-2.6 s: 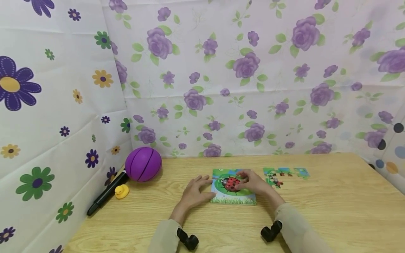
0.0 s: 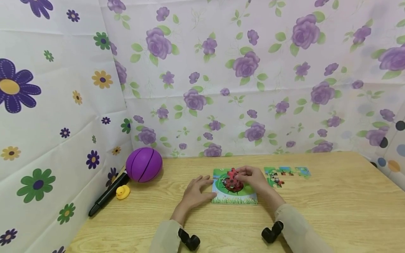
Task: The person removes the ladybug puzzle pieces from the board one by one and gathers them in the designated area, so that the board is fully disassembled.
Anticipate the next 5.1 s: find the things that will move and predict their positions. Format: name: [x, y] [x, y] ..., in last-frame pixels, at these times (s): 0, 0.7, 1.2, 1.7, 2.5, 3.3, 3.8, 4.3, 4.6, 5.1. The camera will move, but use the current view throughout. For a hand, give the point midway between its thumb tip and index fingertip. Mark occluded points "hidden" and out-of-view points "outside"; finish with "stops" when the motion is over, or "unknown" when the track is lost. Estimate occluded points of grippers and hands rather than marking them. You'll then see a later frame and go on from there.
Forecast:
red ladybug-body puzzle piece: [233, 174] [265, 163] [286, 175] [289, 179] [292, 182] stops
right hand: [233, 172] [265, 158] [283, 168] [287, 174] [286, 178] [280, 171] [252, 173] [236, 180] [236, 185] [236, 185]

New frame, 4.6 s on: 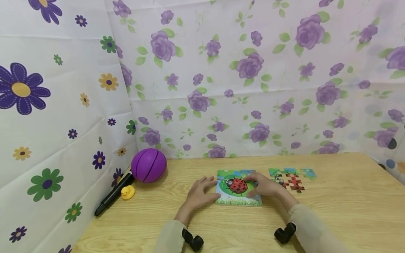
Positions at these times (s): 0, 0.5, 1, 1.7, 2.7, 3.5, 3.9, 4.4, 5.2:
red and green puzzle piece: [251, 186] [251, 185] [251, 184] [251, 183] [249, 182] [253, 174] [269, 168] [291, 170] [314, 184]
right hand: [240, 186] [240, 186] [241, 184] [244, 185] [245, 183] [250, 173] [264, 166] [291, 164] [315, 182]

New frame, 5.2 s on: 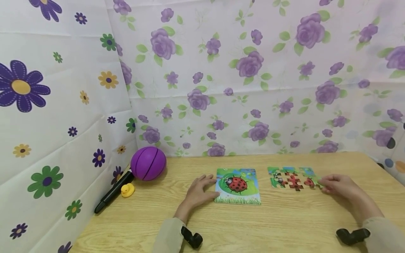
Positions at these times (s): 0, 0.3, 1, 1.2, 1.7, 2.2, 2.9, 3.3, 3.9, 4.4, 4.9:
pale blue and green corner puzzle piece: [223, 195] [223, 195] [223, 195] [223, 195] [223, 195] [223, 195] [223, 195] [223, 194] [223, 193] [228, 178] [250, 170]
right hand: [313, 180] [313, 180] [312, 181] [311, 180] [284, 175] [239, 181] [223, 193] [223, 192] [223, 186] [229, 174] [249, 166]

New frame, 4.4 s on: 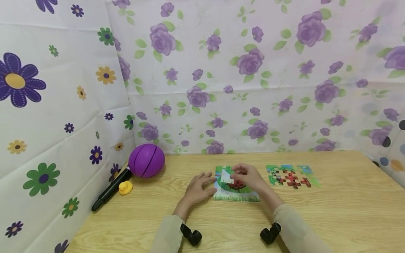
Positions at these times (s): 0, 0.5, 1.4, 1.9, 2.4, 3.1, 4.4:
pale blue and green corner puzzle piece: [227, 176] [249, 168] [280, 183] [281, 191] stops
right hand: [228, 172] [248, 164] [278, 178] [277, 185] [278, 188] [277, 189] [236, 187]

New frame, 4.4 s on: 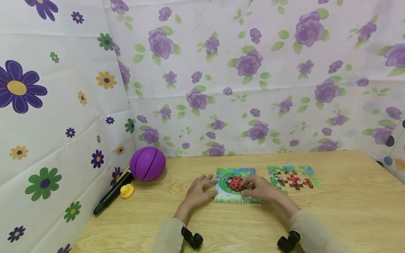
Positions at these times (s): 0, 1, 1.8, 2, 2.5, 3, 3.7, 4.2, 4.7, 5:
grass-edged puzzle piece with ladybug legs: [237, 197] [237, 196] [237, 194] [238, 191] [253, 181] [289, 183] [301, 196] stops
right hand: [237, 188] [236, 193] [236, 186] [238, 183] [254, 173] [287, 175] [297, 186] stops

